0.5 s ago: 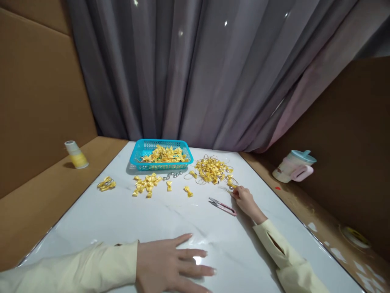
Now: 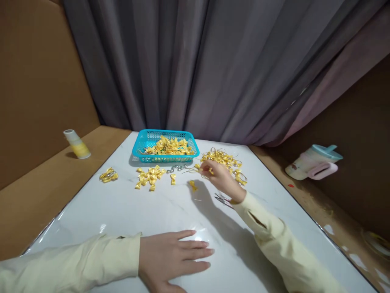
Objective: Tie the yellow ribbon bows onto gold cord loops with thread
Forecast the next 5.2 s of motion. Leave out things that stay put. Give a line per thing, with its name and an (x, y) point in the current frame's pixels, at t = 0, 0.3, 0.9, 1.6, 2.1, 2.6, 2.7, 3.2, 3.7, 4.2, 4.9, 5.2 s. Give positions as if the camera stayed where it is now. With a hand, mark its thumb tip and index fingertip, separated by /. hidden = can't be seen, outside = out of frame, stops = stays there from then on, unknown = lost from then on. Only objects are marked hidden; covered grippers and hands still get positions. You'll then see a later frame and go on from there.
gold cord piece: (194, 172) (193, 184) (185, 197) (188, 207) (191, 200) (189, 208) (189, 208) (193, 207) (192, 205) (192, 216) stops
bunch of gold cord strands: (188, 170) (183, 181) stops
left hand: outside/(214, 268) (185, 217)/(191, 211) (184, 212)/(183, 203) (186, 201)/(180, 214) (186, 197)/(184, 212) (185, 199)/(175, 208) (185, 199)/(173, 208) (186, 198)/(172, 206) (184, 185)/(177, 197) (193, 213)/(195, 216) (192, 221)/(191, 226) (191, 218)/(192, 223)
right hand: (203, 171)/(203, 172) (198, 180)/(195, 182) (186, 200)/(188, 202) (191, 213)/(191, 218) (196, 204)/(198, 210) (200, 217)/(202, 219) (200, 217)/(202, 220) (201, 213)/(201, 216) (201, 208)/(197, 212) (193, 218)/(196, 206) (203, 214)/(194, 212) (203, 213)/(193, 219)

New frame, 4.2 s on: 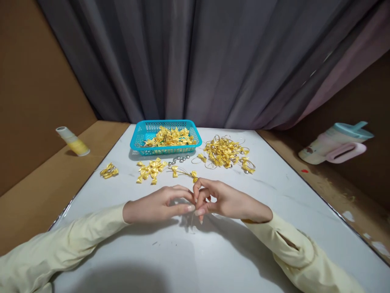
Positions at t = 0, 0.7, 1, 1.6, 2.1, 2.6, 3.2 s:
left hand: (194, 207)/(198, 209) (193, 216)/(194, 221) (193, 213)/(195, 217) (194, 210)/(196, 213) (188, 214)/(193, 220) stops
right hand: (194, 214)/(197, 200) (207, 206)/(196, 205) (207, 205)/(196, 212) (209, 209)/(195, 208) (205, 214)/(194, 211) (203, 216)/(193, 212) (205, 216)/(196, 213)

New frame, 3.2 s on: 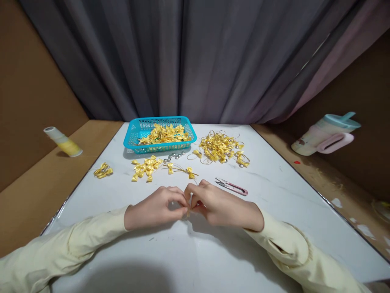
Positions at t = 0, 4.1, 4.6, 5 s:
gold cord piece: (189, 209) (198, 187) stops
right hand: (201, 210)/(191, 208) (358, 200)/(359, 207) (356, 203)/(358, 211) (362, 207)/(358, 209)

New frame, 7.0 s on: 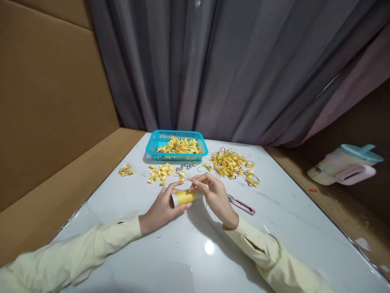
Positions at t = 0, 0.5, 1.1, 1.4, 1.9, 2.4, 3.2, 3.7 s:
left hand: (188, 204)/(183, 184) (188, 208)/(184, 184) (187, 196)/(183, 185) (188, 198)/(187, 188) (190, 209)/(189, 193) (190, 202)/(188, 189) (185, 190)/(188, 191) (181, 183)/(185, 188)
right hand: (194, 180)/(193, 187) (184, 193)/(188, 194) (197, 176)/(200, 178) (184, 206)/(176, 186) (188, 194)/(181, 198) (186, 196)/(188, 197) (189, 190)/(192, 192) (182, 197)/(186, 188)

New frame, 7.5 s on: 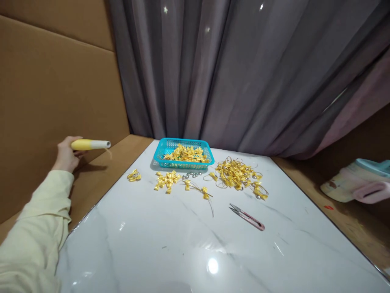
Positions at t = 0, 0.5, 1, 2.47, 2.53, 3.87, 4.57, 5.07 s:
yellow thread spool: (90, 145) (99, 135) (134, 139) (137, 145) (137, 145) (149, 129) (178, 165) (167, 157)
left hand: (80, 137)/(78, 141) (96, 133)/(95, 138) (127, 129)/(123, 136) unknown

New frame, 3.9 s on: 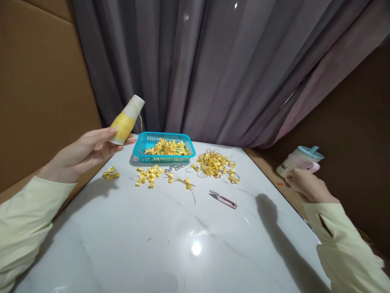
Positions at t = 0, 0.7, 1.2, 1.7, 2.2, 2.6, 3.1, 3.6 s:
yellow thread spool: (127, 120) (161, 158) (149, 150) (155, 181) (154, 163) (154, 157) (149, 160) (142, 157)
pink thread snips: (224, 199) (224, 199) (224, 199) (224, 199) (222, 197) (221, 197) (229, 185) (277, 164)
left hand: (120, 131)/(131, 131) (153, 163)/(160, 168) (137, 152)/(151, 160) (141, 173)/(155, 182) (145, 182)/(160, 165) (151, 172)/(161, 161) (144, 169)/(157, 163) (136, 165)/(141, 166)

